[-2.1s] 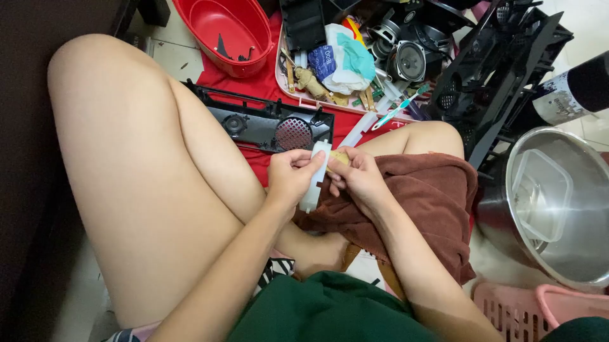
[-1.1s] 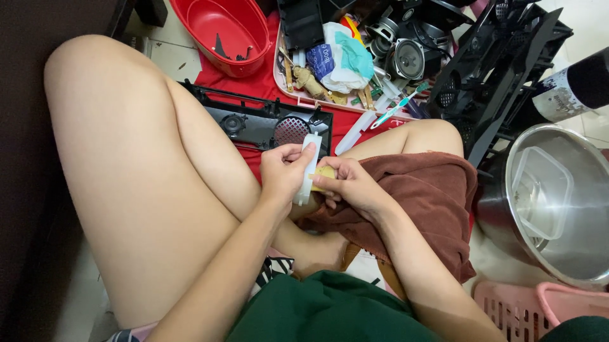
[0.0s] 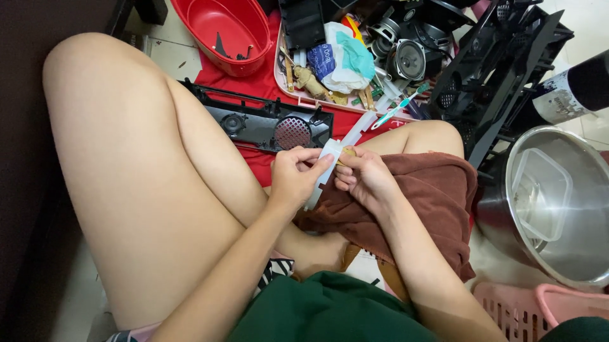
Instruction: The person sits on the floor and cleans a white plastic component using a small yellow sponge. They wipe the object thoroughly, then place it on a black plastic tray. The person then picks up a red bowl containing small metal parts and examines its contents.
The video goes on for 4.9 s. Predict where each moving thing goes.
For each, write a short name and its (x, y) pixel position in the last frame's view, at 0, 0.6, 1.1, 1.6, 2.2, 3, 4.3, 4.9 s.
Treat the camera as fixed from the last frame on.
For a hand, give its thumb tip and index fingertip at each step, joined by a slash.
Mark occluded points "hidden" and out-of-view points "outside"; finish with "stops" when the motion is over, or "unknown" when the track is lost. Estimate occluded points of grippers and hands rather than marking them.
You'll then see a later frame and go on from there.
white plastic strip component: (323, 175) (316, 161) (310, 162) (308, 168) (295, 165) (295, 161) (301, 162) (301, 165)
small yellow sanding sponge: (348, 154) (331, 169) (320, 188) (323, 202) (317, 184) (311, 175) (308, 181) (312, 174)
left hand: (331, 159)/(324, 153) (322, 148)/(314, 141) (313, 141)/(315, 140) (308, 139)/(322, 140) (301, 131)/(306, 145) (290, 140)/(305, 147) (299, 141)/(315, 150) (301, 143)/(313, 152)
right hand: (338, 153)/(340, 154) (318, 170)/(324, 173) (309, 192)/(312, 193) (316, 207)/(312, 203) (313, 200)/(310, 190) (314, 178)/(315, 182) (306, 186)/(311, 194) (312, 176)/(315, 184)

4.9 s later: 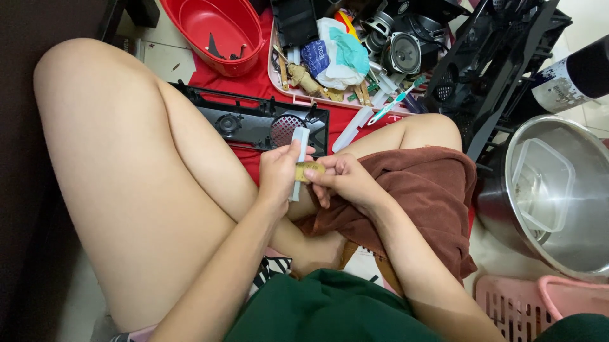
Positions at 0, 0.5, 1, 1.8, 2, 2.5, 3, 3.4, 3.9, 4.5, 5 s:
white plastic strip component: (298, 162) (307, 169) (297, 158) (303, 161) (301, 151) (307, 153) (299, 148) (300, 148) (303, 146) (308, 146) (310, 145)
small yellow sanding sponge: (308, 172) (324, 146) (306, 175) (325, 154) (314, 169) (324, 160) (311, 172) (309, 180) (313, 171) (321, 155) (323, 152)
left hand: (297, 140)/(309, 149) (304, 141)/(315, 158) (290, 131)/(306, 138) (320, 142)/(305, 138) (314, 141)/(299, 136) (322, 142)/(309, 137) (309, 139)/(300, 141) (306, 140)/(300, 143) (306, 139)/(303, 142) (310, 145)/(308, 149) (311, 144)/(308, 149)
right hand: (308, 173)/(312, 182) (326, 145)/(324, 161) (305, 176)/(313, 186) (321, 150)/(327, 168) (312, 168)/(321, 180) (319, 155)/(325, 170) (312, 170)/(318, 179) (307, 178)/(316, 190) (310, 169)/(319, 183) (320, 150)/(326, 168) (322, 148)/(326, 166)

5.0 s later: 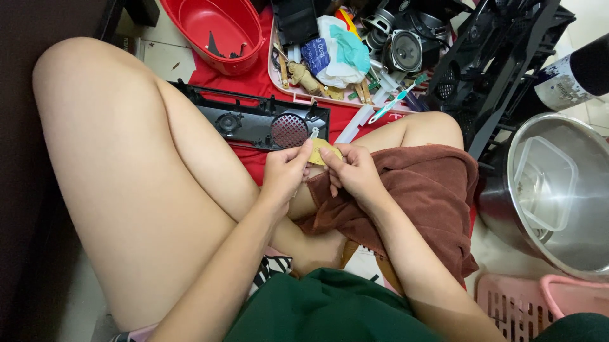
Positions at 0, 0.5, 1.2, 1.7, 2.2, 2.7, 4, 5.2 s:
white plastic strip component: (310, 144) (312, 149) (309, 148) (299, 153) (312, 164) (312, 164) (309, 162) (316, 144)
small yellow sanding sponge: (324, 152) (328, 147) (312, 186) (311, 197) (324, 145) (326, 145) (314, 169) (315, 154)
left hand: (311, 144)/(308, 149) (316, 145)/(311, 150) (314, 145)/(307, 147) (292, 136)/(308, 150) (308, 145)/(313, 155) (310, 144)/(315, 157) (306, 139)/(311, 161) (339, 147)/(328, 160)
right hand: (322, 148)/(326, 166) (329, 143)/(328, 162) (305, 183)/(317, 199) (311, 195)/(323, 206) (330, 147)/(327, 154) (329, 144)/(326, 155) (309, 167)/(320, 181) (316, 164)/(320, 170)

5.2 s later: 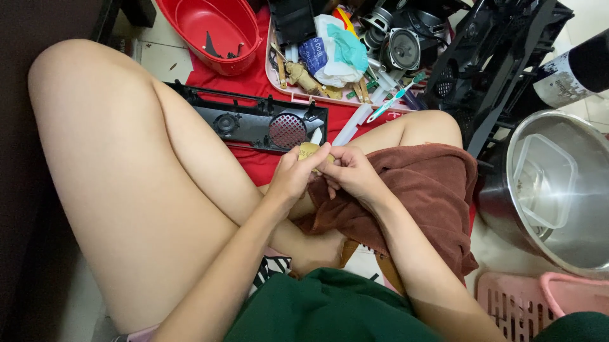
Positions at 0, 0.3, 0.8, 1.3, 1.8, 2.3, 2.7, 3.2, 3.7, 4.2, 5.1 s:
white plastic strip component: (314, 143) (315, 143) (309, 139) (313, 139) (317, 149) (314, 148) (326, 130) (205, 49) (250, 40) (298, 111) (322, 58)
small yellow sanding sponge: (313, 153) (313, 155) (315, 153) (315, 152) (342, 135) (324, 156) (342, 146) (357, 149) (362, 152) (327, 136) (331, 125)
left hand: (338, 145)/(327, 159) (339, 148)/(328, 160) (325, 143)/(320, 153) (328, 144)/(326, 156) (328, 146)/(332, 157) (307, 138)/(313, 175) (330, 137)/(309, 154) (174, 60)/(175, 39) (218, 44)/(215, 20) (285, 109)/(282, 97) (332, 49)/(282, 76)
right hand: (315, 162)/(318, 168) (312, 170)/(318, 170) (310, 166)/(319, 175) (311, 166)/(320, 174) (336, 133)/(334, 150) (312, 163)/(323, 176) (335, 146)/(342, 167) (355, 149)/(360, 172) (359, 152)/(361, 174) (318, 134)/(313, 129) (326, 122)/(320, 121)

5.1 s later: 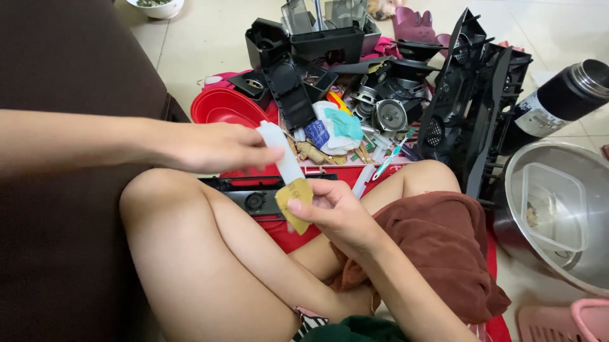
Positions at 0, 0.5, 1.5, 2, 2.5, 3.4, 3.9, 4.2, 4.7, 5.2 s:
white plastic strip component: (283, 156) (252, 160) (283, 178) (279, 165) (290, 175) (279, 183) (280, 183) (291, 193) (301, 188) (297, 215)
small yellow sanding sponge: (296, 203) (295, 188) (320, 180) (319, 181) (297, 191) (299, 185) (281, 214) (322, 183) (310, 219) (304, 207)
left hand: (284, 154)/(259, 171) (271, 137)/(254, 174) (276, 169)/(273, 192) (275, 172)/(270, 176) (274, 174)/(271, 189) (271, 198)/(270, 190) (273, 199)/(271, 189) (286, 206)/(286, 198) (302, 198)/(300, 194) (290, 220)/(298, 226)
right hand: (291, 203)/(288, 201) (292, 191)/(295, 192) (314, 173)/(311, 169) (323, 172)/(313, 179) (298, 184)/(293, 187) (298, 182)/(296, 192) (283, 213)/(286, 222) (324, 179)/(321, 191) (311, 221)/(313, 225) (299, 203)/(306, 214)

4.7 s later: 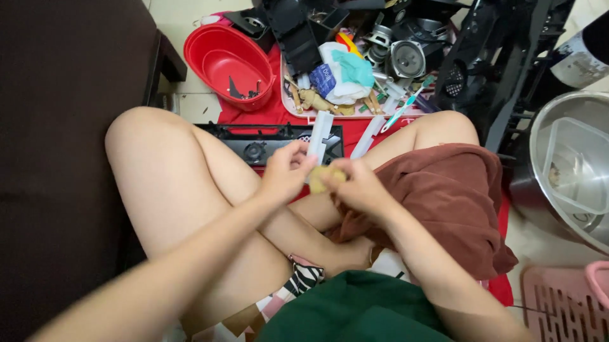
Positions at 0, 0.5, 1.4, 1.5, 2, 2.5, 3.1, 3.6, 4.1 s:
white plastic strip component: (317, 146) (311, 175) (330, 165) (330, 165) (331, 163) (335, 162) (340, 162) (343, 163) (337, 159)
small yellow sanding sponge: (325, 179) (319, 167) (351, 174) (353, 178) (346, 191) (346, 173) (351, 176) (353, 167) hidden
left hand: (317, 157)/(315, 152) (304, 179)/(312, 186) (335, 174)/(329, 173) (333, 174)/(329, 175) (331, 174)/(329, 173) (335, 173)/(332, 175) (340, 174)/(338, 174) (344, 173)/(339, 176) (339, 173)/(334, 174)
right hand: (326, 180)/(328, 184) (315, 162)/(321, 173) (339, 170)/(345, 187) (335, 167)/(344, 188) (334, 171)/(358, 197) (345, 151)/(360, 187) (345, 151)/(360, 181) (355, 140)/(366, 174) (338, 160)/(360, 195)

